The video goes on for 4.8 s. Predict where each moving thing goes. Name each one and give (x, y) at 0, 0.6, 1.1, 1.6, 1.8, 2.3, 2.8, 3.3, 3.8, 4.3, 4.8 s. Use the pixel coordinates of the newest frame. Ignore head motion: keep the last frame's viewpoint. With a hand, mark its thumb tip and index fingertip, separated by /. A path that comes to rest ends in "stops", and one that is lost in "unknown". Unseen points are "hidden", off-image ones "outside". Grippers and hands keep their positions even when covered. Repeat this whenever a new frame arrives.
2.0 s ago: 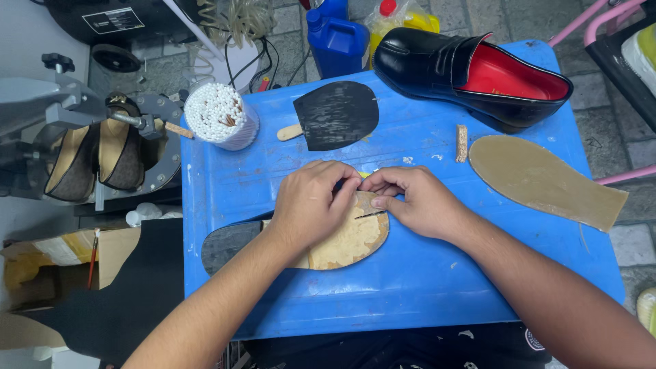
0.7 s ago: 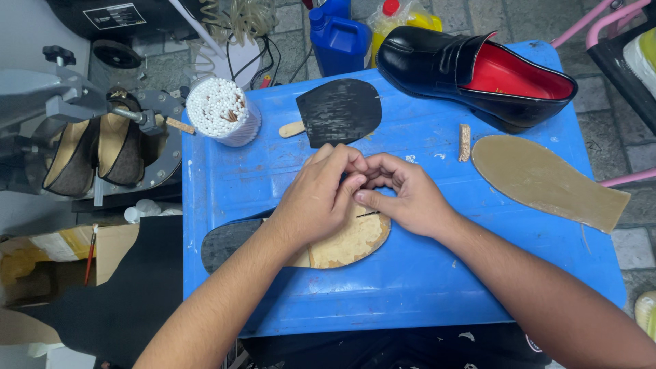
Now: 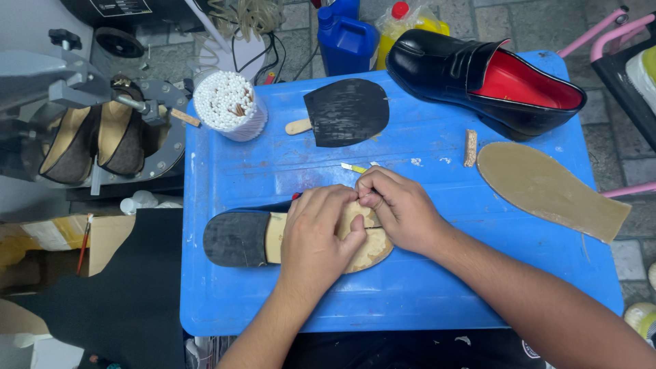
black loafer with worn tan sole: (297, 238) (295, 236) (301, 234) (301, 230) (302, 230) (301, 235) (295, 242) (300, 234) (325, 205) (349, 176) (344, 171)
left hand: (360, 219)/(353, 195) (365, 203)/(355, 195) (352, 194)/(345, 190) (348, 217)/(356, 181) (353, 218)/(362, 184) (370, 230)/(369, 210) (356, 230)/(327, 198) (354, 227)/(335, 186) (311, 173)/(261, 128) (351, 137)/(304, 74) (404, 240)/(397, 206)
right hand: (364, 197)/(366, 195) (367, 191)/(369, 191) (365, 211)/(359, 195) (379, 209)/(379, 208) (385, 209)/(383, 209) (404, 197)/(403, 196) (399, 189)/(390, 181) (380, 220)/(366, 211) (405, 220)/(396, 211) (415, 230)/(412, 219) (412, 225)/(416, 214)

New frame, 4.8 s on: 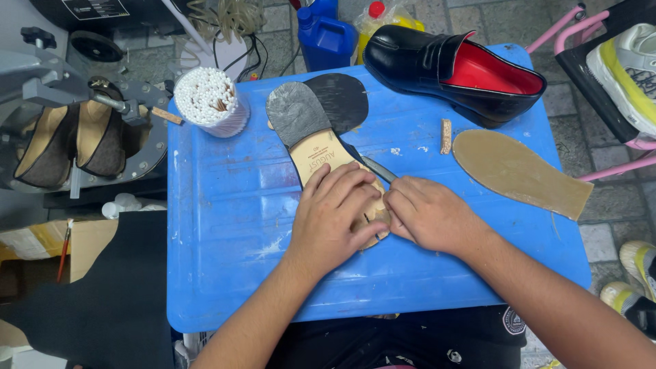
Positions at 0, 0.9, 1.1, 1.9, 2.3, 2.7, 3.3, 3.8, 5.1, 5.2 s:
grey craft knife: (385, 174) (404, 179) (431, 176) (418, 200) (418, 203) (420, 201) (418, 202) (421, 199) (420, 193) (425, 197)
left hand: (384, 228)/(376, 196) (373, 229)/(374, 211) (370, 228)/(362, 216) (368, 231)/(370, 185) stops
right hand: (391, 215)/(395, 204) (406, 191)/(398, 168) (435, 181)/(420, 159) (388, 212)/(392, 202) (383, 212)/(387, 203) (384, 212)/(389, 203) (382, 214)/(387, 204) (385, 212)/(391, 203) (388, 214)/(397, 204) (401, 196)/(399, 192)

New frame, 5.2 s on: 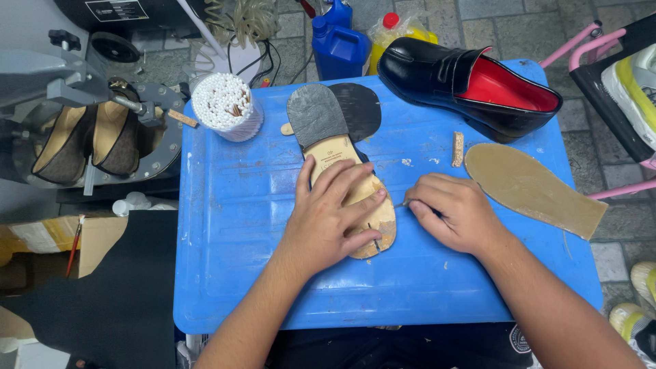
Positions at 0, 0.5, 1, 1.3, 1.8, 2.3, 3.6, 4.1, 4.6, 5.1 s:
black loafer with worn tan sole: (338, 169) (328, 174) (328, 171) (328, 169) (323, 173) (325, 170) (320, 166) stops
left hand: (376, 239)/(382, 198) (377, 232)/(373, 219) (376, 237)/(368, 210) (361, 243)/(358, 229) (364, 241)/(358, 225) (366, 234)/(356, 212) (358, 239)/(354, 218) (366, 241)/(359, 225) (359, 245)/(353, 236) (368, 239)/(359, 220)
right hand: (412, 204)/(410, 200) (404, 192)/(397, 178) (382, 221)/(372, 212) (380, 221)/(372, 213) (379, 231)/(365, 215) (379, 234)/(363, 212) (373, 241)/(359, 204) stops

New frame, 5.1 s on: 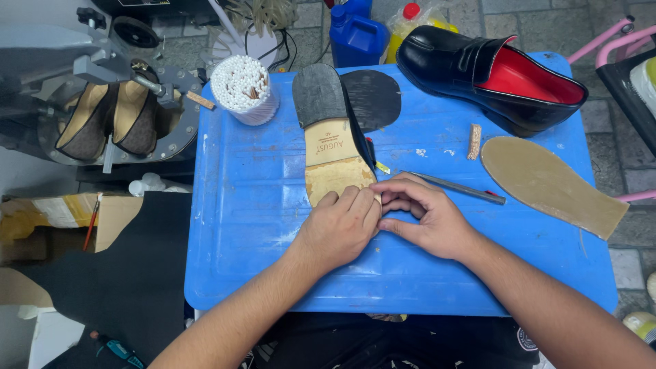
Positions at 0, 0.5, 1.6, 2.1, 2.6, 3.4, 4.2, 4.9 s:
black loafer with worn tan sole: (335, 149) (333, 150) (333, 152) (332, 151) (332, 150) (345, 150) (360, 146) (344, 156)
left hand: (376, 224)/(368, 205) (369, 225)/(369, 209) (369, 224)/(364, 214) (373, 214)/(363, 215) (370, 217)/(363, 212) (367, 213)/(373, 205) (389, 224)/(388, 208) (394, 222)/(388, 210)
right hand: (383, 229)/(372, 189) (382, 229)/(370, 191) (382, 227)/(370, 200) (383, 227)/(372, 201) (383, 227)/(370, 205) (386, 217)/(386, 205) (404, 209)/(401, 207) (394, 216)/(397, 216)

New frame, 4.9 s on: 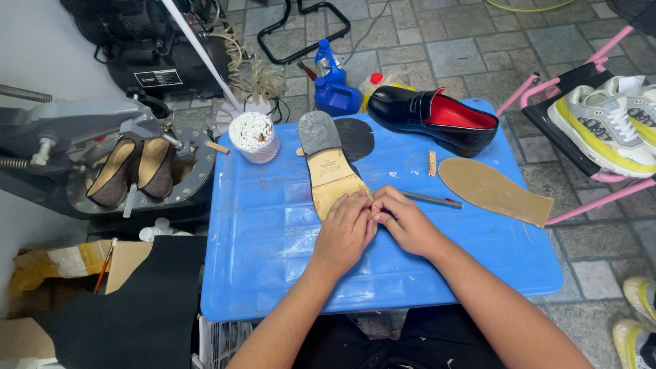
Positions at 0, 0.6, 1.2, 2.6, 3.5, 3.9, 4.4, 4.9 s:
left hand: (376, 219)/(370, 209) (369, 230)/(362, 217) (369, 235)/(361, 216) (375, 222)/(368, 215) (365, 223)/(361, 224) (372, 235)/(361, 214) (371, 239)/(363, 214) (372, 237)/(366, 219)
right hand: (375, 216)/(377, 216) (371, 233)/(368, 218) (374, 222)/(371, 213) (379, 217)/(373, 208) (368, 232)/(364, 217) (372, 227)/(372, 220) (373, 231)/(370, 220) (377, 227)/(371, 218)

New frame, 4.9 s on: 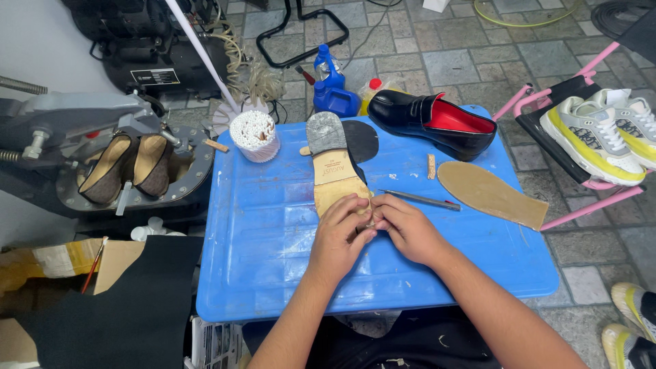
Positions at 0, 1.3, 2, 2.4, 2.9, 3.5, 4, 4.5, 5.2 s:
black loafer with worn tan sole: (336, 172) (329, 173) (317, 176) (321, 173) (323, 172) (323, 177) (321, 176) (317, 171) (329, 166)
left hand: (374, 235)/(368, 217) (362, 222)/(362, 223) (355, 218)/(336, 207) (353, 216)/(330, 208) (359, 216)/(349, 222) (356, 218)/(344, 210) (360, 215)/(350, 207) (356, 209)/(342, 203) (374, 230)/(359, 208)
right hand: (378, 225)/(373, 216) (375, 234)/(370, 212) (352, 198)/(348, 165) (354, 202)/(350, 168) (358, 200)/(354, 169) (325, 337)/(317, 335) (299, 316)/(291, 313) outside (364, 195)/(361, 176)

